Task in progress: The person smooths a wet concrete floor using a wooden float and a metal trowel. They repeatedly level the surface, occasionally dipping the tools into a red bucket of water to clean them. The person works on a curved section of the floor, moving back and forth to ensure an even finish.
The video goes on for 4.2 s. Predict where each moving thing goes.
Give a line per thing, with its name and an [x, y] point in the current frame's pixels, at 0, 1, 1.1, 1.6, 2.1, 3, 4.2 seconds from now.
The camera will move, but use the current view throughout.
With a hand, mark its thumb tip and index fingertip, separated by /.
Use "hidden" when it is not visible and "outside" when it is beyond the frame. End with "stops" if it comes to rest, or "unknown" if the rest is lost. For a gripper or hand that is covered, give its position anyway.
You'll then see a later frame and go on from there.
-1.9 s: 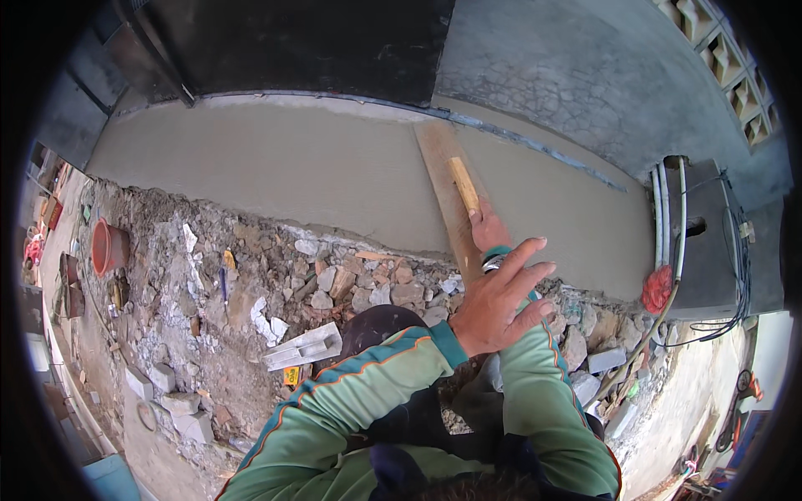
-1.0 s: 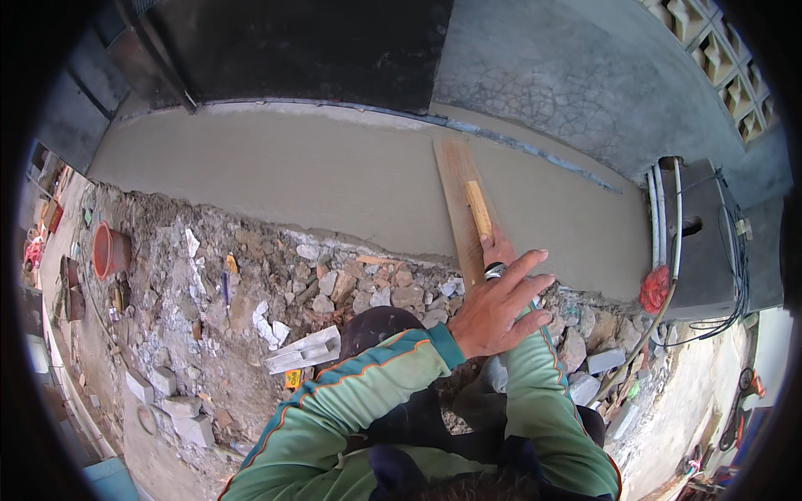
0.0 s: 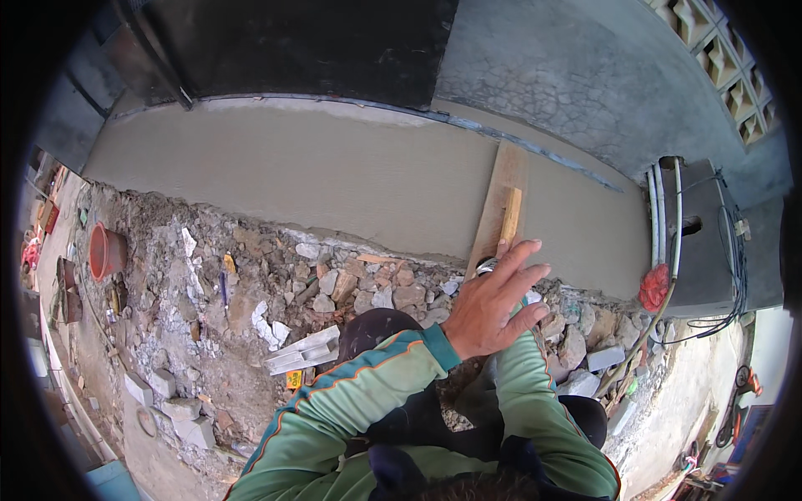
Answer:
long wooden float: [500, 219] [438, 212] [417, 213] [476, 220] [426, 218] [420, 217] [470, 228]
left hand: [543, 310]/[542, 272] [540, 319]/[540, 278] [541, 318]/[542, 277] [542, 316]/[543, 277] [532, 325]/[532, 281] [527, 317]/[523, 273] [441, 290]/[438, 238]
right hand: [488, 248]/[502, 236] [435, 223]/[451, 211] [416, 220]/[431, 207] [480, 237]/[495, 223] [428, 228]/[445, 217] [419, 227]/[431, 212] [483, 242]/[493, 224]

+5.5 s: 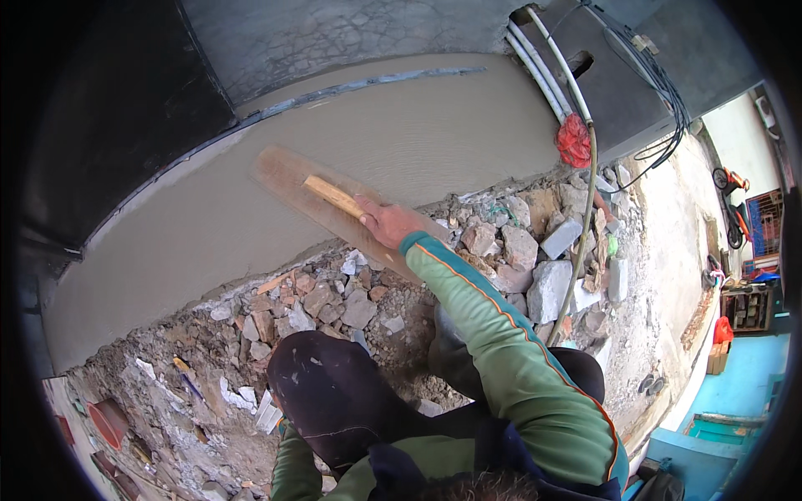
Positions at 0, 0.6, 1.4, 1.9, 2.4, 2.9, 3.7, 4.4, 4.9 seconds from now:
long wooden float: [347, 210] [554, 176] [612, 308] [540, 210] [156, 225] hidden [111, 477] [145, 482] [145, 482]
white metal finishing trowel: [268, 412] [288, 365] hidden hidden hidden hidden hidden [147, 494] [143, 484]
left hand: [288, 392]/[278, 380] [287, 396]/[279, 389] outside outside outside unknown
right hand: [369, 217]/[363, 196] [550, 192]/[555, 180] [515, 296]/[510, 263] [560, 223]/[549, 204] [225, 145]/[220, 135] [48, 344]/[47, 334] [108, 469]/[107, 463] [122, 441]/[126, 441] [127, 477]/[133, 478]

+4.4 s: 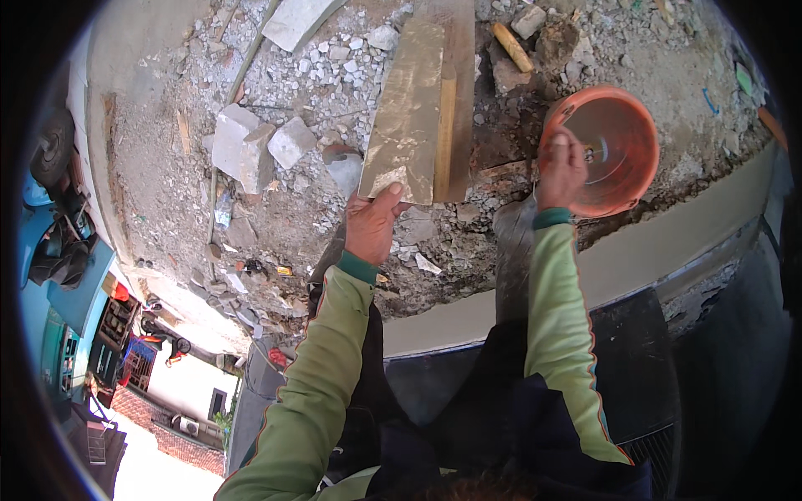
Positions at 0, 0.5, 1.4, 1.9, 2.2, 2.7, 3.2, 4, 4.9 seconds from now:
white metal finishing trowel: [405, 115] [442, 108] [426, 139] [459, 117] [426, 180] [418, 159] [402, 124] [412, 124] [442, 126]
left hand: [394, 184]/[395, 167] [429, 166]/[434, 157] [399, 177]/[402, 153] [374, 150]/[411, 153] [411, 169]/[444, 159] [391, 152]/[433, 145] [398, 153]/[421, 140] [410, 160]/[415, 141] [414, 153]/[442, 148]
right hand: [553, 137]/[548, 126] [477, 176]/[461, 155] [438, 84]/[457, 56] [470, 119]/[459, 99] [498, 220]/[470, 199] [551, 181]/[530, 187] [395, 227]/[406, 178] [428, 140]/[429, 111] [585, 151]/[572, 152]

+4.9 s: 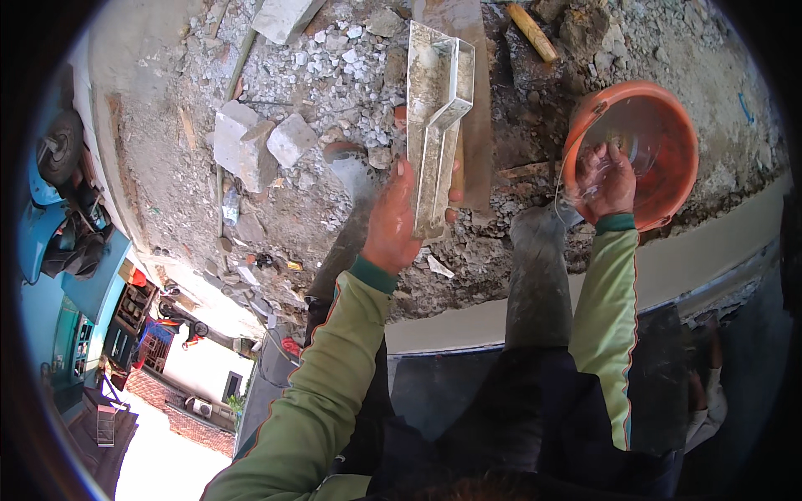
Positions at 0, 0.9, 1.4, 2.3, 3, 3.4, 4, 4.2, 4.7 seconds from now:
white metal finishing trowel: [436, 125] [419, 141] [400, 121] [391, 116] [398, 141] [404, 154] [166, 198] [149, 248] [139, 270]
left hand: [401, 160]/[439, 150] [418, 177]/[405, 149] [396, 178]/[391, 143] [377, 183]/[371, 147] [379, 144]/[400, 128] [341, 144]/[389, 125] [162, 212]/[167, 204] [143, 242]/[147, 245] [122, 269]/[128, 268]
right hand: [609, 150]/[594, 152] [609, 146]/[598, 148] [370, 153]/[380, 105] [339, 131]/[362, 96] [511, 209]/[491, 208] [276, 406]/[273, 344] [463, 390]/[472, 374] [437, 370]/[446, 359] [336, 353]/[337, 348]

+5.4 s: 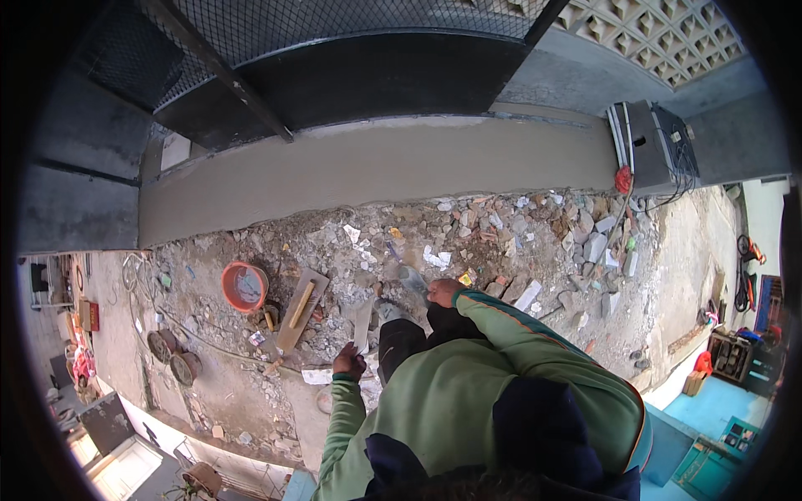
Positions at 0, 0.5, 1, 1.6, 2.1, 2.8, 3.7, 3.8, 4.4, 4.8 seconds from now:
white metal finishing trowel: [361, 327] [468, 304] [554, 379] [603, 313] [584, 346] [641, 263] [686, 224] [688, 229] [687, 202] [692, 171]
left hand: [355, 349]/[353, 339] [429, 304]/[437, 297] [335, 343]/[321, 340] [380, 286]/[376, 279] [403, 239]/[397, 238] [427, 200]/[416, 201] [524, 225]/[514, 225] [523, 222]/[514, 221] [528, 259]/[519, 263] [561, 256]/[550, 257]
right hand: [428, 299]/[431, 291] [463, 301]/[473, 282] [528, 360]/[531, 360] [553, 331]/[553, 331] [549, 363]/[552, 368] [601, 310]/[603, 315] [646, 266]/[644, 270] [645, 267]/[644, 271] [647, 238]/[649, 239] [654, 207]/[652, 209]

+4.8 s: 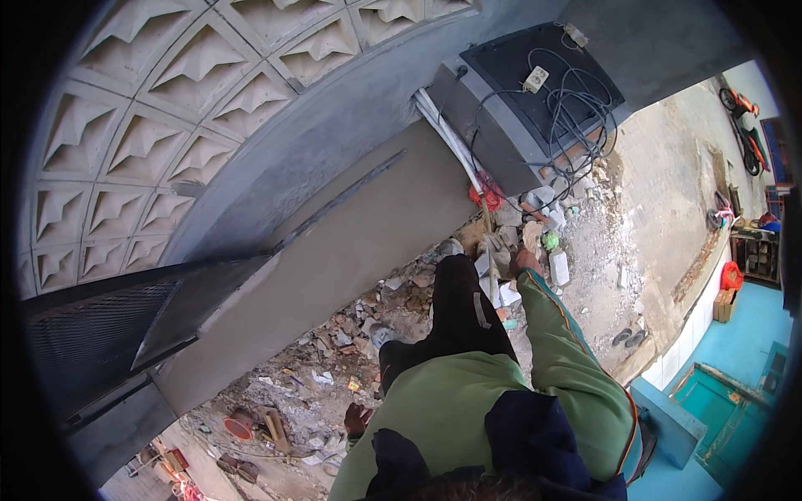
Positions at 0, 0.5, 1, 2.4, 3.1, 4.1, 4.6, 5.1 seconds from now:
white metal finishing trowel: [506, 253] [495, 167] [461, 133] [453, 159] [453, 159] [453, 159] hidden hidden
left hand: [357, 406]/[355, 402] [396, 427]/[393, 428] [414, 448]/[408, 452] [395, 383]/[392, 376] [380, 406]/[383, 402] [398, 445]/[400, 440] [407, 462]/[411, 457] [362, 476]/[367, 472]
right hand: [514, 255]/[519, 252] [507, 194]/[507, 191] [472, 160]/[476, 154] [521, 329]/[523, 327] [471, 293]/[469, 284] [443, 307]/[442, 302] [346, 346]/[349, 340] [279, 372]/[282, 368]

